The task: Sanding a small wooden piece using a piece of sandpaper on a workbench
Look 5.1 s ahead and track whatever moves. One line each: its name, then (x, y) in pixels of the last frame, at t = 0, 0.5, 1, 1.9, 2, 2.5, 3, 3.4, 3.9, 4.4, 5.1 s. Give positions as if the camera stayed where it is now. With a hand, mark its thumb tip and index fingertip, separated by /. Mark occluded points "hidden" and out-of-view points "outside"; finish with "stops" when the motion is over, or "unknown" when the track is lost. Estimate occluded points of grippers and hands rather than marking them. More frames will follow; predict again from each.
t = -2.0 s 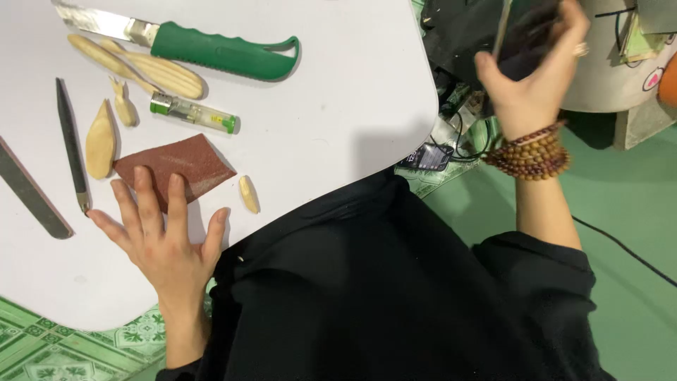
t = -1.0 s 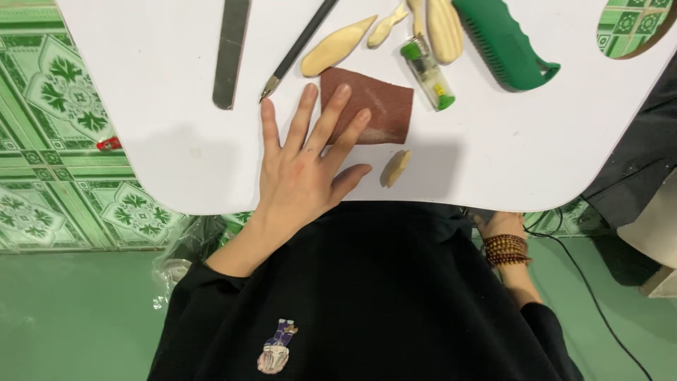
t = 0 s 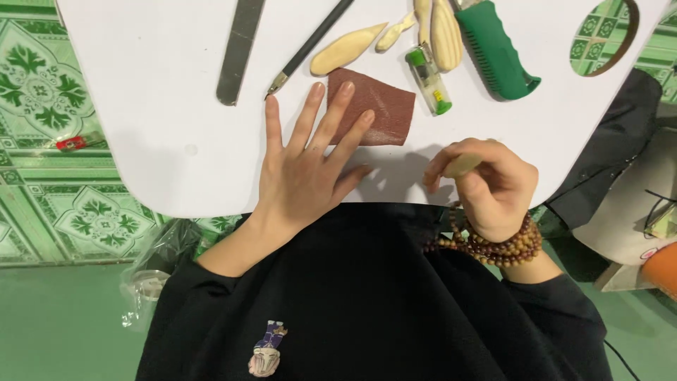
small pointed wooden piece: (461, 165) (418, 135) (379, 131) (397, 141) (399, 143) (381, 133) (385, 137) (376, 135) (383, 142) (392, 145) (401, 144)
left hand: (370, 168)/(373, 110) (373, 164)/(372, 111) (368, 165)/(359, 102) (371, 165)/(364, 105) (373, 167)/(364, 105) (366, 167)/(363, 104) (369, 167)/(362, 103) (364, 170)/(361, 105) (369, 166)/(364, 104) (371, 166)/(369, 108) (371, 165)/(368, 109)
right hand: (462, 170)/(445, 160) (417, 144)/(421, 125) (395, 139)/(382, 129) (410, 148)/(399, 140) (418, 154)/(401, 138) (392, 141)/(385, 133) (395, 159)/(388, 135) (388, 144)/(380, 137) (394, 153)/(386, 137) (408, 155)/(394, 142) (410, 148)/(399, 136)

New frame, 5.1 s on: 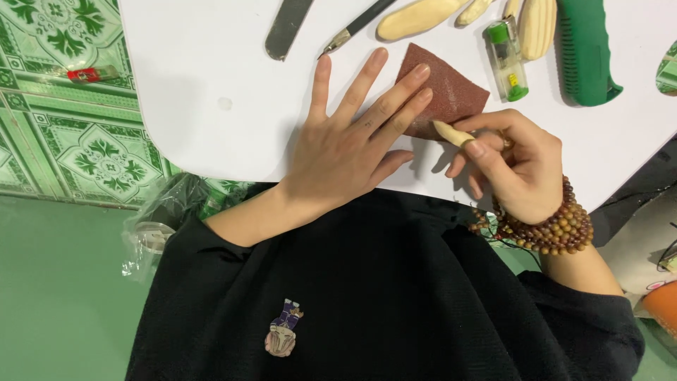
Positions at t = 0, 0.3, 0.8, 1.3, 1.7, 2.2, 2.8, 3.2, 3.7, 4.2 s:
small pointed wooden piece: (453, 134) (442, 132) (419, 150) (428, 131) (427, 124) (434, 133) (438, 134) (444, 135) stops
right hand: (471, 141)/(458, 126) (458, 139)/(456, 127) (418, 162)/(435, 140) (445, 150)/(438, 135) (445, 140)/(435, 125) (438, 133)/(416, 119) (431, 139)/(418, 122) (460, 139)/(446, 128) (468, 140)/(453, 131) (468, 142)/(453, 129)

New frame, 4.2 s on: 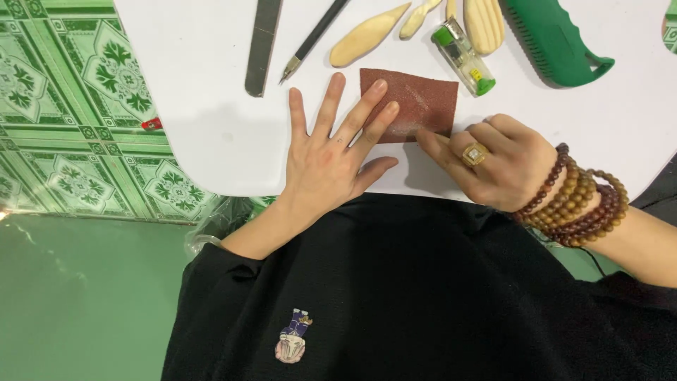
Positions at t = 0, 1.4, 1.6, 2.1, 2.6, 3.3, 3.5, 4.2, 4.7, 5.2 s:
small pointed wooden piece: (421, 134) (483, 158) (494, 160) (415, 134) (421, 134) (410, 135) (421, 132) (439, 152) (420, 141) (420, 149)
left hand: (402, 159)/(396, 103) (400, 159)/(399, 103) (397, 159)/(398, 104) (395, 130)/(397, 88) (398, 122)/(393, 86) (398, 124)/(394, 82) (394, 128)/(397, 82) (400, 129)/(401, 84) (403, 128)/(399, 85) (397, 127)/(400, 84)
right hand: (445, 139)/(421, 130) (487, 164)/(490, 133) (504, 172)/(502, 143) (440, 134)/(425, 127) (447, 140)/(422, 132) (436, 141)/(414, 129) (427, 131)/(402, 127) (446, 160)/(436, 140) (439, 134)/(438, 131) (428, 157)/(430, 137)

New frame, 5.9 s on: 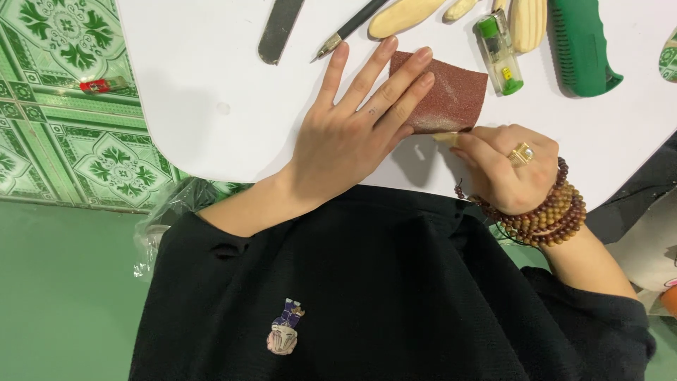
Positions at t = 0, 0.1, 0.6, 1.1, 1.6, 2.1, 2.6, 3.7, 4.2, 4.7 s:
small pointed wooden piece: (447, 139) (453, 142) (466, 155) (503, 164) (509, 157) (498, 172) (478, 147) (423, 123) (442, 129) (443, 126)
right hand: (457, 150)/(459, 136) (473, 150)/(469, 143) (466, 164)/(476, 149) (495, 172)/(520, 158) (503, 166)/(518, 140) (517, 182)/(498, 159) (493, 147)/(468, 136) (438, 131)/(423, 129) (444, 139)/(448, 148) (443, 129)/(465, 153)

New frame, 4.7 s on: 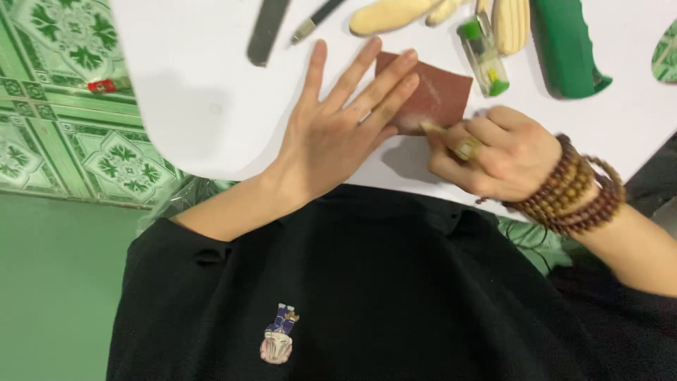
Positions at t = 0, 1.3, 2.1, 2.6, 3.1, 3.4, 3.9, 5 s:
small pointed wooden piece: (431, 128) (396, 132) (399, 135) (382, 127) (396, 131) (397, 135) (392, 129) (399, 132)
reddish-brown sandpaper: (423, 94) (405, 97) (402, 95) (399, 95) (403, 95) stops
left hand: (402, 127)/(420, 70) (381, 125)/(413, 76) (377, 127)/(413, 77) (383, 127)/(413, 80) (379, 127)/(413, 77) (382, 126)/(415, 77) (384, 127)/(417, 76) (379, 129)/(417, 78)
right hand: (431, 131)/(452, 154) (398, 134)/(406, 146) (405, 140)/(404, 147) (381, 131)/(389, 139) (394, 139)/(402, 140) (402, 143)/(405, 144) (391, 130)/(399, 139) (400, 138)/(412, 151)

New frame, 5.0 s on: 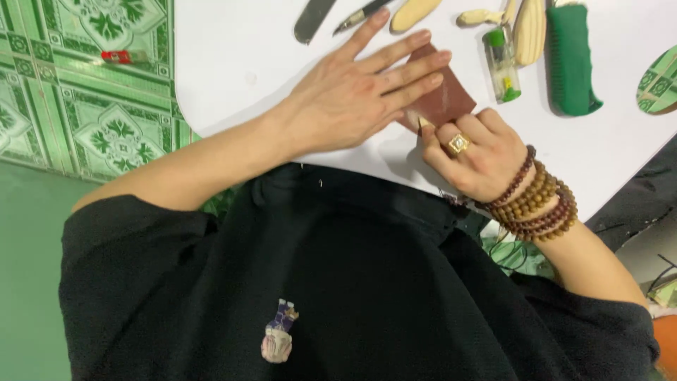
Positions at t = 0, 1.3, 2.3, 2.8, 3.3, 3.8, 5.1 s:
small pointed wooden piece: (424, 124) (428, 130) (528, 131) (539, 159) (497, 151) (490, 151) (481, 139)
reddish-brown sandpaper: (435, 90) (434, 92) (448, 83) (459, 76) stops
left hand: (405, 120)/(446, 77) (400, 114)/(446, 77) (422, 108)/(454, 61) (493, 158)/(517, 121) (504, 151)/(530, 129) (491, 154)/(521, 140) (471, 128)/(494, 110)
right hand: (425, 129)/(434, 143) (432, 140)/(431, 143) (548, 140)/(539, 125) (544, 173)/(548, 150) (493, 162)/(511, 143) (475, 165)/(494, 144) (484, 155)/(475, 121)

